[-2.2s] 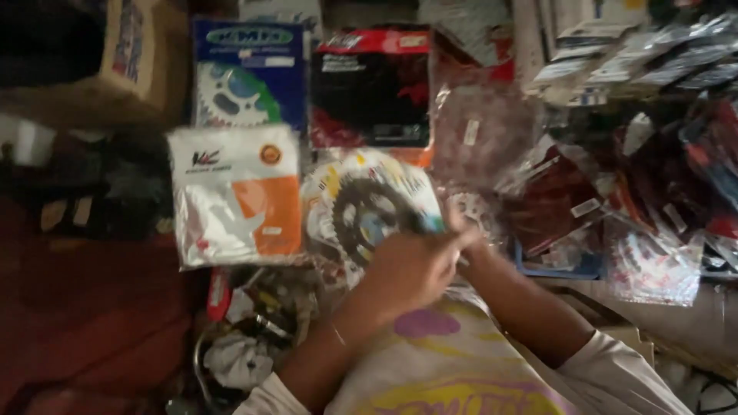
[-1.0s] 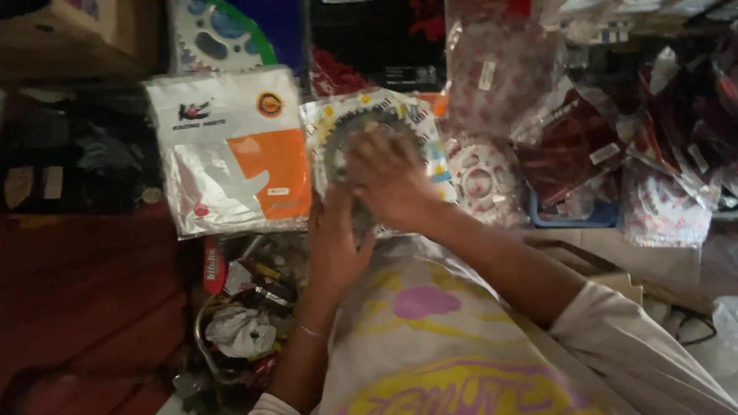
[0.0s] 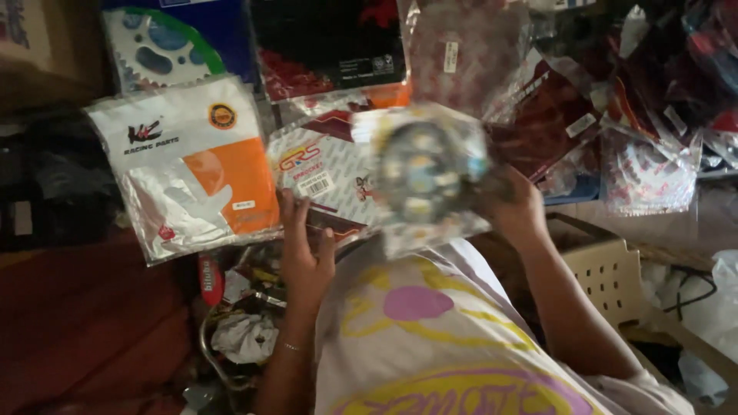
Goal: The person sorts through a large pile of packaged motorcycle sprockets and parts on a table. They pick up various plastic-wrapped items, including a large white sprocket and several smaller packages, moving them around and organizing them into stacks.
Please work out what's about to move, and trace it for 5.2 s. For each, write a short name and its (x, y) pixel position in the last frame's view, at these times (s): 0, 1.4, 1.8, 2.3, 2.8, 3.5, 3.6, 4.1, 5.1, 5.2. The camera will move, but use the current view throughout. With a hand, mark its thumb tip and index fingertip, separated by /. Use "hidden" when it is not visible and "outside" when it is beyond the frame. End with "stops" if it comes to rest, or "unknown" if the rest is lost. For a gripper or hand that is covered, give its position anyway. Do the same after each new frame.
dark grey rag: (489, 194) (415, 99) (434, 115) (468, 145) (550, 185) (503, 162) (526, 149) (493, 142) (506, 135) (508, 131)
black sprocket in patterned MBT bag: (420, 179) (465, 180) (465, 180) (465, 180) hidden hidden hidden hidden hidden hidden
black and red sprocket pack: (332, 40) (344, 7) outside outside (395, 125) (464, 146) (485, 124) (497, 136) (475, 161) (475, 161)
clear bag with red logos: (464, 60) (464, 60) (464, 60) (464, 60) (464, 60) (464, 60) (464, 60) (464, 60) (451, 51) (455, 44)
left hand: (331, 229)/(309, 197) (389, 181)/(376, 143) (383, 183)/(374, 147) (266, 117)/(314, 97) (342, 215)/(368, 201) (413, 241)/(419, 219) (449, 198)/(437, 182) (448, 236)/(456, 204) (338, 229)/(340, 197) (339, 225)/(343, 192)
right hand: (473, 195)/(482, 175) (402, 73)/(415, 70) (415, 65)/(424, 79) (481, 102)/(479, 87) (561, 172)/(564, 171) (477, 166)/(500, 129) (502, 153)/(519, 117) (478, 179)/(464, 145) (503, 86)/(519, 91) (512, 78)/(519, 78)

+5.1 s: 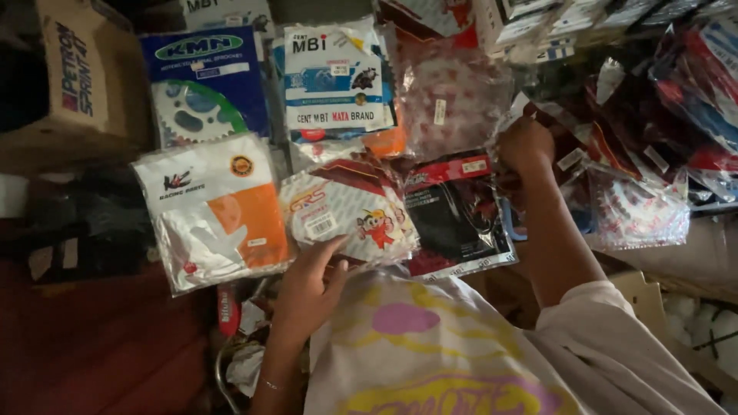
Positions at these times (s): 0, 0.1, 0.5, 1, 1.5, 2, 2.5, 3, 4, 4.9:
dark grey rag: (507, 179) (507, 175) (456, 210) hidden hidden hidden hidden hidden (505, 96) (556, 194)
clear bag with red logos: (452, 106) (453, 101) (429, 116) (300, 163) (294, 167) (295, 165) (247, 199) (269, 165) (306, 189) (328, 189)
large silver sprocket: hidden hidden hidden hidden hidden hidden hidden (443, 94) (462, 105) (524, 91)
silver sprocket in red-printed bag: hidden hidden hidden (454, 81) (437, 86) (444, 88) (454, 75) (489, 60) hidden (406, 71)
left hand: (342, 264)/(346, 237) (343, 261)/(347, 232) (371, 205)/(380, 193) (312, 210)/(300, 207) (311, 209)/(300, 213) (305, 213)/(291, 212) (260, 248)/(251, 248) (287, 213)/(269, 207) (295, 234)/(279, 210) (292, 236)/(281, 187)
right hand: (501, 135)/(516, 139) (507, 129)/(514, 129) (469, 194)/(484, 192) (452, 134)/(455, 121) (405, 145)/(403, 106) (413, 139)/(412, 97) (445, 107)/(432, 90) (468, 106)/(471, 111) (495, 107)/(492, 67) (586, 154)/(595, 87)

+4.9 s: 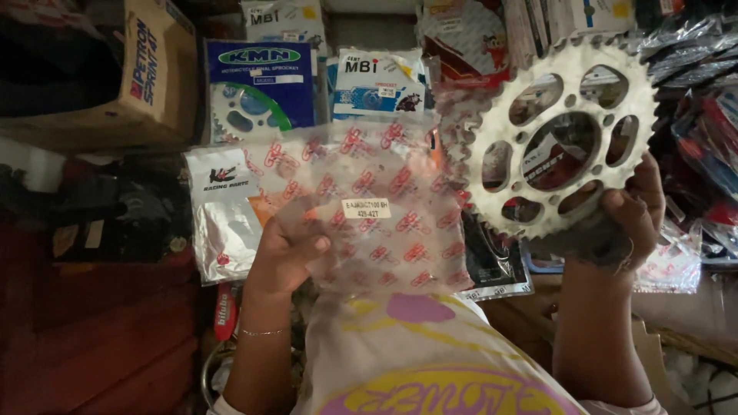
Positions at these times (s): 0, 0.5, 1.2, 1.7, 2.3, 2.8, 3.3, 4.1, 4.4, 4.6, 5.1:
dark grey rag: (582, 240) (584, 248) (595, 250) (586, 253) (546, 266) (503, 257) (562, 227) (524, 226) (509, 225) (498, 225) (546, 295)
clear bag with red logos: (367, 207) (360, 202) (364, 194) (372, 200) (422, 194) (404, 225) (517, 165) (494, 135) stops
large silver sprocket: (559, 141) (548, 152) (558, 157) (536, 178) (467, 212) (405, 231) (518, 168) (495, 138) stops
white and blue MBI pack: (378, 92) (378, 92) (378, 92) (378, 92) (378, 92) (378, 92) (378, 92) (396, 110) (398, 122) (433, 130) (515, 242)
left hand: (321, 247)/(318, 199) (320, 239)/(317, 195) (320, 230)/(316, 188) (324, 233)/(329, 180) (373, 240)/(373, 180) (365, 254)/(346, 225) (393, 231)/(388, 202) (370, 158)/(362, 120) (366, 144)/(344, 116) (417, 145)/(398, 101) (478, 288)/(506, 259)
right hand: (614, 206)/(627, 146) (612, 211)/(628, 153) (628, 220)/(652, 167) (607, 225)/(626, 174) (544, 237)/(541, 186) (487, 258)/(465, 200) (540, 204)/(550, 204) (439, 194)/(443, 204) (472, 183)/(473, 183) (495, 170)/(495, 176) (530, 251)/(537, 243)

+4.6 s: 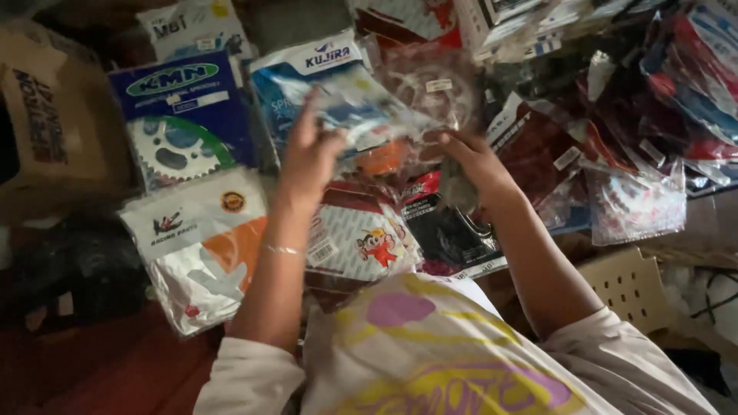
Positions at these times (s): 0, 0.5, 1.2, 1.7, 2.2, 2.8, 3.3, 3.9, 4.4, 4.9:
dark grey rag: (459, 190) (523, 248) (530, 241) (534, 237) (518, 249) (510, 230) (515, 234) (522, 262) (510, 260) (458, 273)
white and blue MBI pack: (363, 110) (476, 207) (473, 255) stops
blue Kujira sprocket pack: (302, 83) (302, 83) (308, 120) (463, 208) (478, 202) (486, 190) (470, 214) stops
black sprocket in clear SEC bag: hidden hidden hidden (328, 113) (333, 95) (375, 70) (546, 140) (521, 151) (485, 151) (464, 160)
left hand: (348, 131)/(320, 86) (440, 267)/(462, 231) (353, 259)/(356, 235) (346, 231)/(351, 209) (317, 119)/(270, 91) (360, 74)/(341, 26) (457, 201)/(448, 146) (396, 222)/(397, 190) (373, 226)/(376, 199) (379, 212)/(370, 180)
right hand: (440, 136)/(447, 139) (498, 209)/(506, 197) (385, 126)/(395, 131) (523, 228)/(523, 221) (505, 234)/(523, 222) (500, 204)/(503, 188) (524, 203)/(530, 195) (529, 212)/(533, 205) (517, 205)/(518, 198) (468, 241)/(476, 220)

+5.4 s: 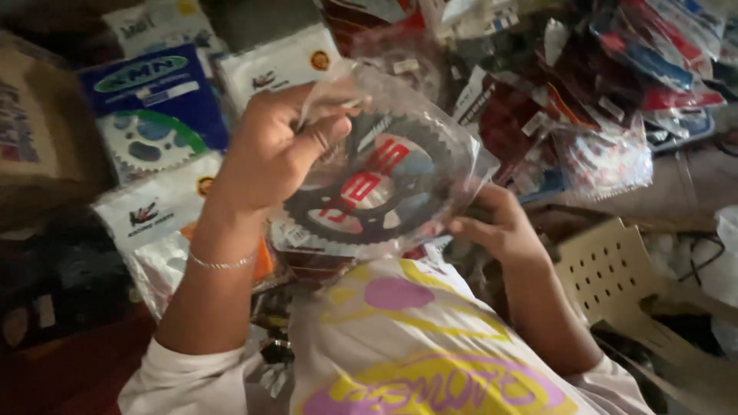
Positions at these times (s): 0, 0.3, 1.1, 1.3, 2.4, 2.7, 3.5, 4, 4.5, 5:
dark grey rag: (464, 248) (464, 266) (473, 284) (477, 284) (485, 264) (493, 267) (527, 229) (391, 174) (402, 147) (516, 223)
black sprocket in clear SEC bag: (375, 179) (383, 182) (410, 180) (420, 181) (460, 179) (458, 175) (416, 182) stops
white and orange KC pack: (277, 71) (277, 71) (277, 71) (277, 71) (277, 71) (277, 71) (277, 71) (251, 119) (244, 100) (428, 153)
left hand: (349, 130)/(358, 112) (375, 116)/(381, 90) (414, 87)/(429, 81) (418, 77)/(433, 58) (310, 164)/(316, 149) (313, 166)/(319, 153) (318, 213)/(289, 176) (331, 227)/(315, 190) (325, 219)/(307, 184) (303, 185)/(296, 162)
right hand: (451, 229)/(443, 208) (451, 233)/(437, 226) (474, 249)/(446, 235) (481, 246)/(452, 233) (480, 228)/(480, 235) (495, 228)/(490, 236) (527, 203)/(532, 201) (367, 137)/(371, 144) (396, 111)/(396, 115) (516, 194)/(519, 197)

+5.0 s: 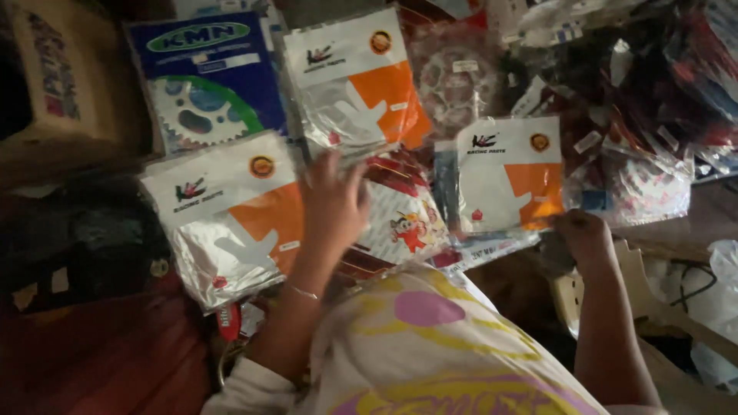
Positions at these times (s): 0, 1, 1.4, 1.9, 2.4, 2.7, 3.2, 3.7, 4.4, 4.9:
dark grey rag: (556, 251) (561, 267) (511, 215) (391, 139) (444, 144) hidden hidden hidden hidden hidden
white and orange KC pack: (510, 175) (529, 164) stops
white and orange KC pack: (355, 86) (377, 44) (343, 40) (281, 45) (342, 18) (530, 122) (529, 207) (567, 207) (511, 185) (511, 185)
white and orange KC pack: hidden (353, 87) (353, 87) (353, 87) (353, 87) (353, 87) (336, 68) (365, 31) (553, 210) (504, 202)
left hand: (365, 186)/(363, 162) (371, 62)/(397, 4) (341, 34)/(348, 0) (237, 35)/outside (296, 15)/outside (522, 212)/(530, 193) (410, 106)/(401, 75) (397, 59)/(404, 37) (567, 255)/(577, 250) (484, 229)/(491, 222)
right hand: (561, 223)/(564, 226) (571, 257)/(571, 248) (499, 197)/(496, 189) (364, 102)/(364, 91) (447, 97)/(438, 85) (557, 176)/(525, 178) (544, 229)/(549, 232) (535, 254)/(530, 257) (528, 262)/(519, 265) (524, 263)/(521, 268)

